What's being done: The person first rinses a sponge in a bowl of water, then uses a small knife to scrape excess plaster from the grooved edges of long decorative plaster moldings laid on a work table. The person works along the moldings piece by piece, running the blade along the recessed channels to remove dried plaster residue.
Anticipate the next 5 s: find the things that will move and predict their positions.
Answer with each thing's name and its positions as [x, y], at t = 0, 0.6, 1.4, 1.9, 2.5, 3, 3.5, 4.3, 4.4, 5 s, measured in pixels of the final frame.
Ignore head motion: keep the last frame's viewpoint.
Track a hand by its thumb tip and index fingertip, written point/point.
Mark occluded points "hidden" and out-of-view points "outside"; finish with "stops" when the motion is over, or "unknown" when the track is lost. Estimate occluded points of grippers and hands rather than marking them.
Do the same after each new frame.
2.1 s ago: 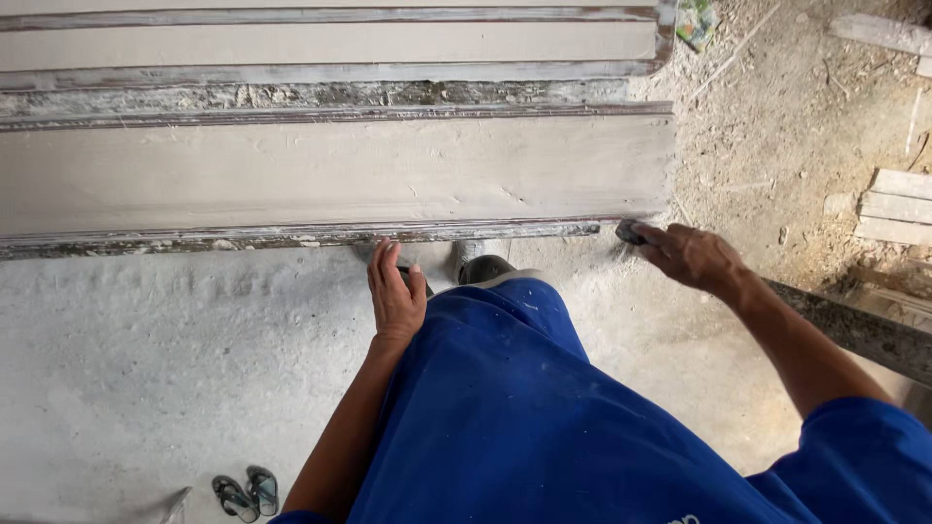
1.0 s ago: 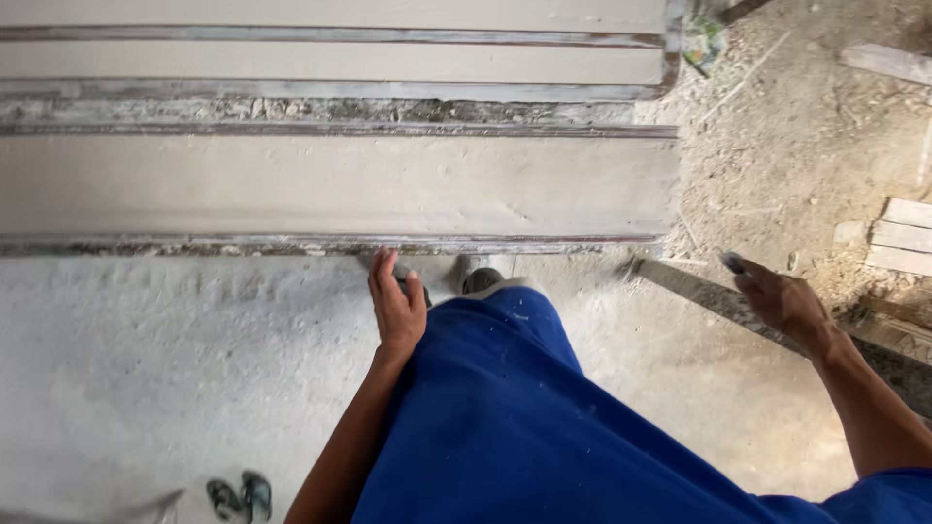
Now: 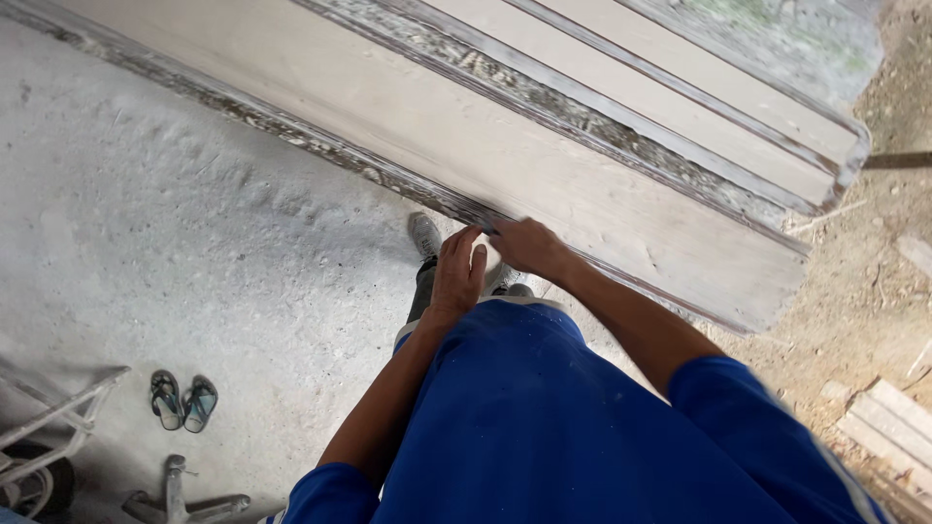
small dark-handled knife: [495, 233] [529, 239] [304, 136] [463, 216] [227, 93] [303, 134] [237, 97] [138, 64] [142, 63] outside
left hand: [478, 248]/[472, 225] [529, 261]/[500, 219] [240, 114]/[249, 93] [407, 201]/[420, 167] [117, 49]/[153, 38] [254, 115]/[276, 95] [146, 61]/[186, 54] [93, 41]/[131, 24] [80, 36]/[126, 23] outside
right hand: [494, 241]/[495, 231] [504, 231]/[503, 219] [259, 109]/[263, 110] [410, 181]/[421, 160] [172, 64]/[178, 60] [263, 108]/[268, 92] [180, 69]/[203, 64] [110, 43]/[131, 23] [117, 40]/[139, 26] outside

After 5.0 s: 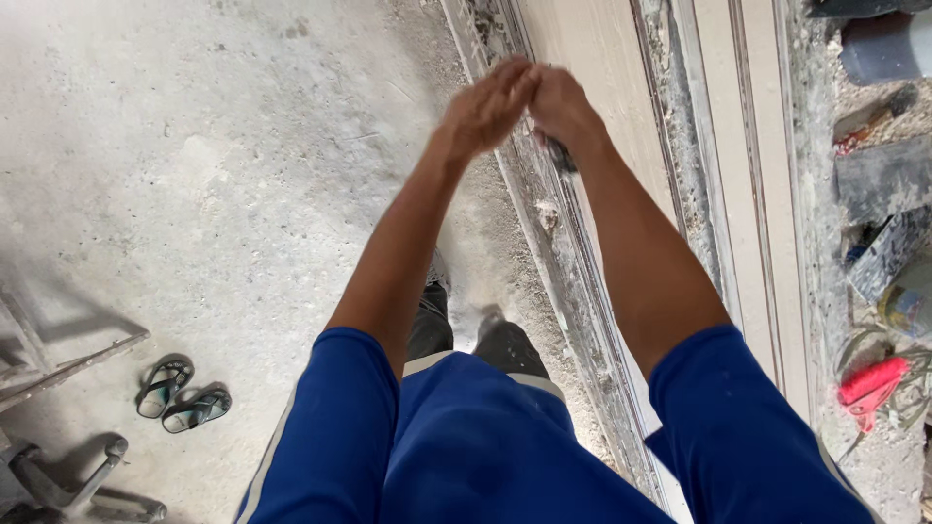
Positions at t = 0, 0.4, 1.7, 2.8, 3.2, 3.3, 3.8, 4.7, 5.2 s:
small dark-handled knife: [553, 146] [591, 311] outside outside outside outside outside outside [424, 37]
left hand: [535, 78]/[536, 67] [578, 265]/[571, 229] outside outside outside outside outside outside outside
right hand: [527, 84]/[523, 99] [568, 254]/[568, 232] outside outside outside outside outside outside [462, 61]/[454, 42]

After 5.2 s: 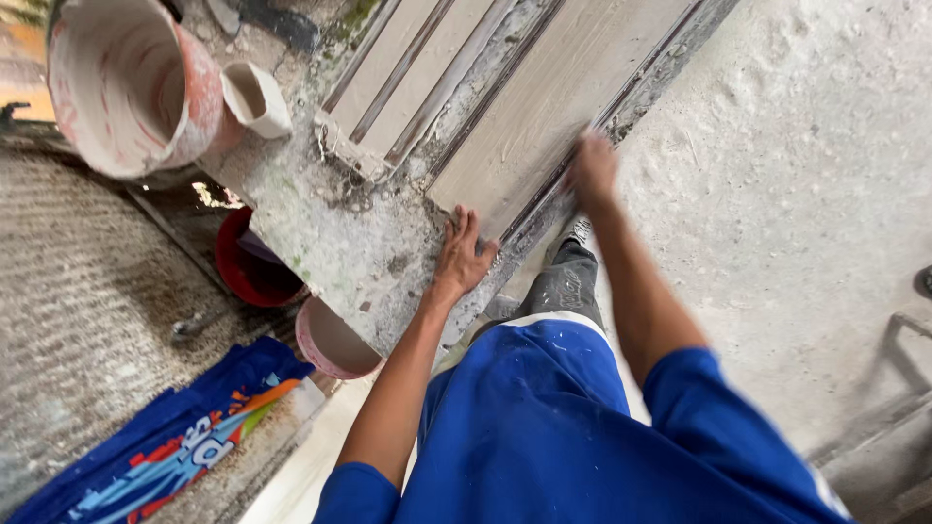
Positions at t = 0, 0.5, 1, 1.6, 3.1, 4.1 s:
small dark-handled knife: [578, 163] [521, 222] [641, 110] [691, 53] [573, 176] outside
left hand: [504, 231]/[475, 193] [489, 237]/[468, 213] [511, 217]/[492, 159] [502, 218]/[479, 171] [499, 187]/[472, 170] outside
right hand: [582, 125]/[568, 140] [525, 198]/[536, 179] [653, 50]/[636, 60] outside [573, 128]/[585, 109] outside

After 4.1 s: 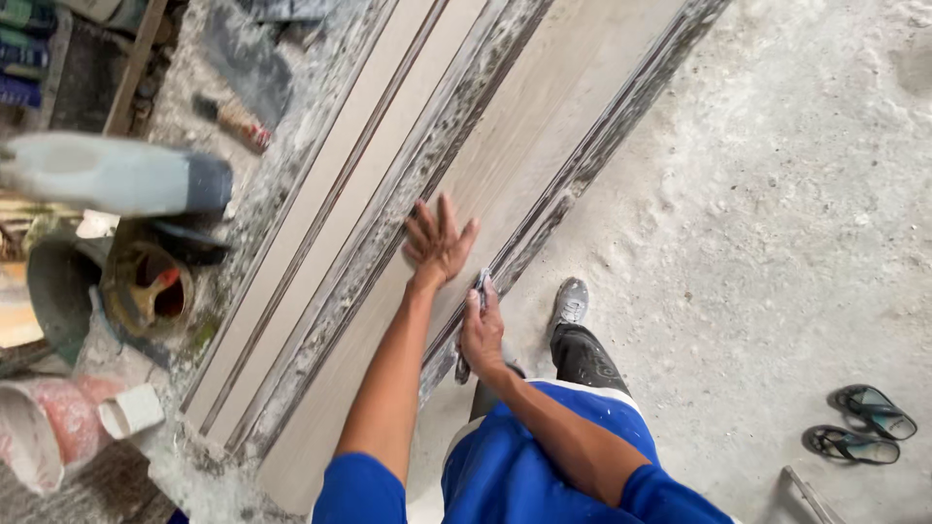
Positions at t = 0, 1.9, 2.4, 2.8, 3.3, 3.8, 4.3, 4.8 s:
small dark-handled knife: [473, 320] outside outside outside outside outside outside outside
left hand: [483, 209]/[439, 179] outside outside outside outside outside stops
right hand: [476, 271]/[491, 251] outside outside outside outside outside outside outside

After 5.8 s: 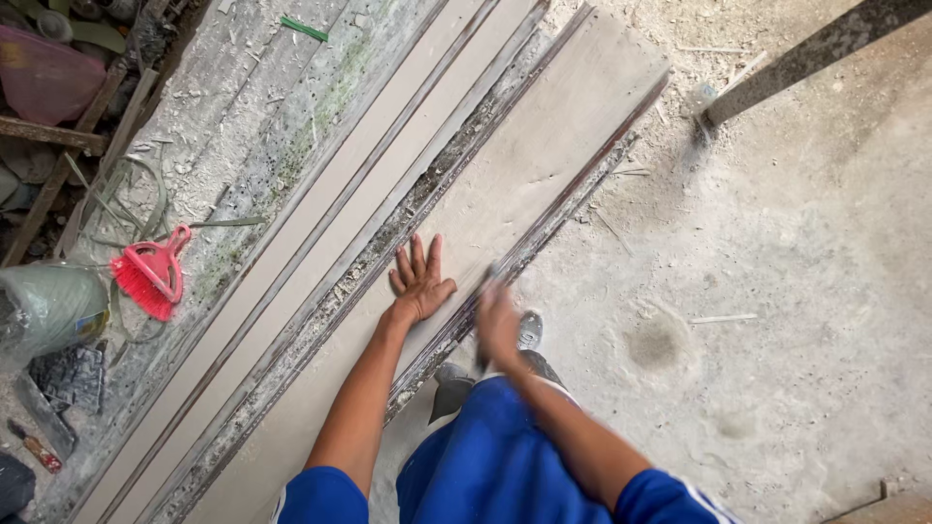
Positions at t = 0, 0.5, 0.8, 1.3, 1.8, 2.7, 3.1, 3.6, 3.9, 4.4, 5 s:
small dark-handled knife: [488, 313] [545, 255] [464, 321] [633, 143] [687, 98] [724, 118] [576, 257] [444, 354] [375, 447] [274, 523] outside
left hand: [462, 288]/[436, 226] [465, 276]/[438, 222] [471, 280]/[443, 222] [468, 289]/[438, 231] [467, 282]/[417, 243] [462, 359]/[435, 345] [478, 386]/[450, 375] [442, 484]/[423, 484] outside outside outside
right hand: [485, 279]/[497, 282] [554, 195]/[551, 192] [458, 301]/[478, 285] [640, 81]/[631, 97] [681, 52]/[662, 87] [714, 100]/[707, 108] [577, 263]/[568, 255] [458, 370]/[460, 357] [390, 461]/[388, 442] outside/[290, 521] outside

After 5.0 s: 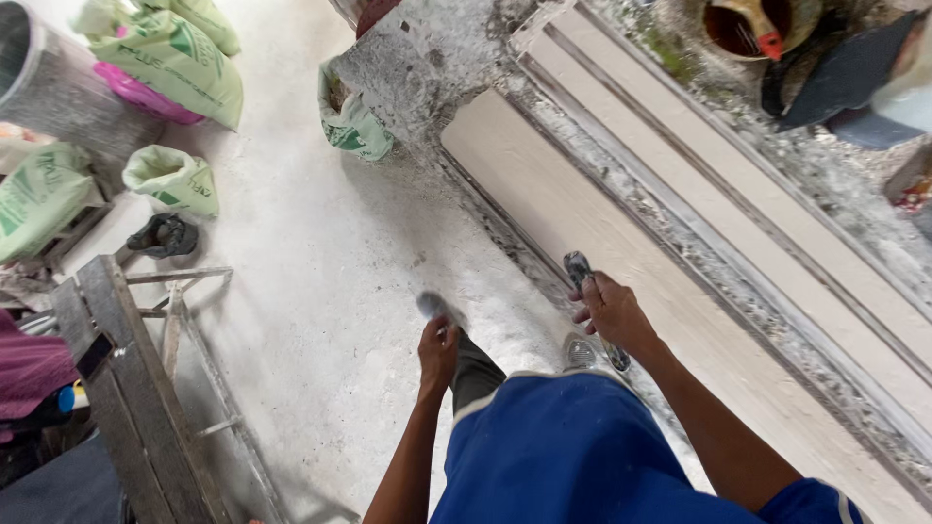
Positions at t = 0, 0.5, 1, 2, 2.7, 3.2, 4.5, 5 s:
small dark-handled knife: [588, 294] [487, 252] [445, 220] [423, 223] [421, 212] [421, 216] [423, 213] [413, 205]
left hand: [453, 324]/[446, 313] [401, 196]/[403, 188] [451, 184]/[465, 177] [456, 206]/[477, 204] [458, 198]/[476, 199] [472, 191]/[475, 201] [478, 188]/[475, 192] [483, 185]/[477, 187]
right hand: [586, 279]/[579, 285] [482, 232]/[494, 231] [430, 215]/[439, 215] [450, 200]/[462, 205] [447, 189]/[451, 201] [455, 185]/[457, 195] [462, 182]/[460, 194] [451, 184]/[455, 199]

